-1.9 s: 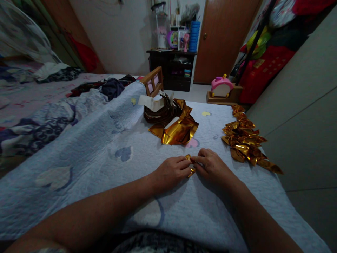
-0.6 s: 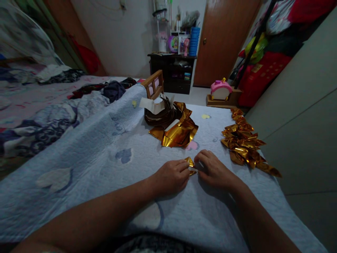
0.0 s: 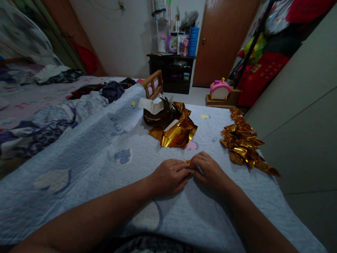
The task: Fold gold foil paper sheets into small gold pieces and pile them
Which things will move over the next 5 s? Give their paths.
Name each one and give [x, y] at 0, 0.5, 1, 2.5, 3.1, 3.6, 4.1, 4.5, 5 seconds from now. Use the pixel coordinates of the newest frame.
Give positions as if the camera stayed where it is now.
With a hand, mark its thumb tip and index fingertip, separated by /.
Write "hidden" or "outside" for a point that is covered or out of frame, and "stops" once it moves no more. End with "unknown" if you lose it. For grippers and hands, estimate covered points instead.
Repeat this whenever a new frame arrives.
small folded gold foil piece: [190, 166] [187, 166] [185, 164] [184, 164] [185, 164] [186, 161] [188, 161] stops
left hand: [188, 177]/[190, 175] [187, 174]/[187, 174] [184, 171]/[184, 171] [179, 166]/[176, 166] [182, 169]/[182, 167] [183, 165]/[181, 167] [186, 166]/[181, 170] [186, 166]/[181, 173] [185, 163]/[181, 170]
right hand: [197, 170]/[191, 171] [195, 171]/[190, 173] [191, 169]/[187, 173] [190, 163]/[192, 167] [191, 164]/[192, 167] [191, 162]/[192, 158] [188, 164]/[192, 168] [186, 165]/[188, 168] [193, 162]/[196, 165]

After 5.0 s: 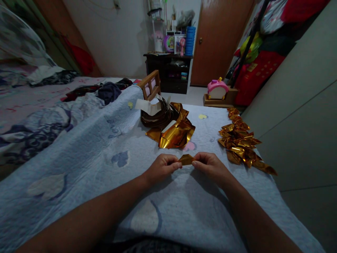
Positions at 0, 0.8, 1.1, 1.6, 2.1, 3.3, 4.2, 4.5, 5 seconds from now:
left hand: [183, 165]/[179, 171] [184, 166]/[176, 172] [185, 167]/[179, 174] [182, 163]/[177, 172] [182, 164]/[185, 167] [181, 164]/[182, 159] [181, 165]/[181, 162] [181, 165]/[180, 163] [177, 162]/[178, 161]
right hand: [191, 163]/[194, 166] [185, 166]/[188, 166] [184, 166]/[189, 169] [193, 166]/[194, 169] [193, 166]/[188, 160] [189, 166]/[186, 157] [189, 169]/[186, 162] stops

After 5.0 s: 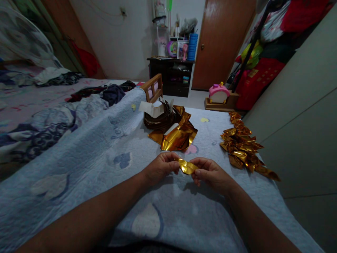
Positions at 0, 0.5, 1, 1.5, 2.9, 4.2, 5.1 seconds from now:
right hand: [194, 172]/[189, 167] [195, 171]/[193, 170] [195, 173]/[194, 171] [195, 173]/[193, 172] [196, 172]/[196, 170] [195, 169]/[196, 168] [194, 163]/[193, 157]

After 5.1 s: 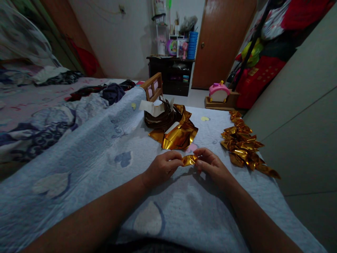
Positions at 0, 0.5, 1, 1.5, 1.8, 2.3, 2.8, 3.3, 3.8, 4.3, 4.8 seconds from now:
small folded gold foil piece: [190, 160] [191, 164] [217, 142] [237, 149] [238, 149] hidden hidden hidden hidden hidden hidden
gold foil sheet with white back: [176, 138] [176, 138] [176, 138] [176, 138] [176, 138] [176, 138] [176, 138] [177, 137] [177, 138] [181, 139] [183, 141]
left hand: [181, 163]/[184, 166] [185, 167]/[187, 167] [178, 161]/[187, 154] [178, 162]/[187, 156] [178, 162]/[187, 157] [178, 162]/[186, 158] [178, 158]/[182, 149] [181, 161]/[183, 146] [182, 162]/[184, 147] [183, 166]/[192, 153] [184, 166]/[192, 158]
right hand: [195, 161]/[194, 156] [194, 161]/[198, 162] [222, 147]/[225, 146] [244, 144]/[247, 142] [242, 143]/[247, 142] [242, 141]/[248, 140] [207, 149]/[207, 145] [193, 160]/[192, 147] [193, 162]/[192, 149] [194, 156]/[190, 144] [193, 155]/[190, 149]

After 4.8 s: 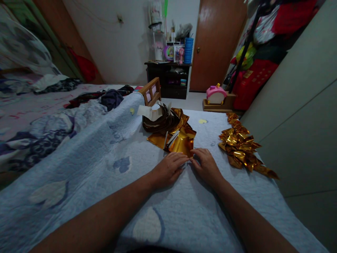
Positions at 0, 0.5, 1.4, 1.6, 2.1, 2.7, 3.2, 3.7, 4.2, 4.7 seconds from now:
left hand: [182, 169]/[190, 161] [182, 167]/[187, 164] [178, 164]/[184, 157] [176, 161]/[181, 153] [173, 158]/[174, 144] [170, 157]/[172, 144] [170, 156]/[169, 142] [170, 157]/[171, 143] [176, 159]/[176, 144] [176, 160]/[176, 144]

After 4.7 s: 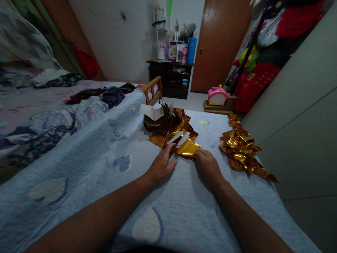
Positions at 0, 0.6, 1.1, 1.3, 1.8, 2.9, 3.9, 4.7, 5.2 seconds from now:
gold foil sheet with white back: [188, 148] [187, 147] [189, 147] [188, 147] [202, 147] [190, 161] [191, 162] [185, 173] [187, 174]
left hand: [176, 160]/[177, 144] [172, 160]/[177, 155] [174, 159]/[180, 143] [174, 159]/[175, 142] [177, 165]/[177, 153] [183, 170]/[188, 154] [183, 158]/[182, 158] [178, 175]/[188, 169] [175, 175]/[188, 173]
right hand: [195, 156]/[192, 159] [195, 158]/[193, 158] [195, 159]/[194, 161] [198, 158]/[197, 159] [202, 158]/[202, 159] [200, 158]/[199, 156] [200, 166]/[202, 166] [194, 174]/[192, 175] [195, 172]/[194, 174]

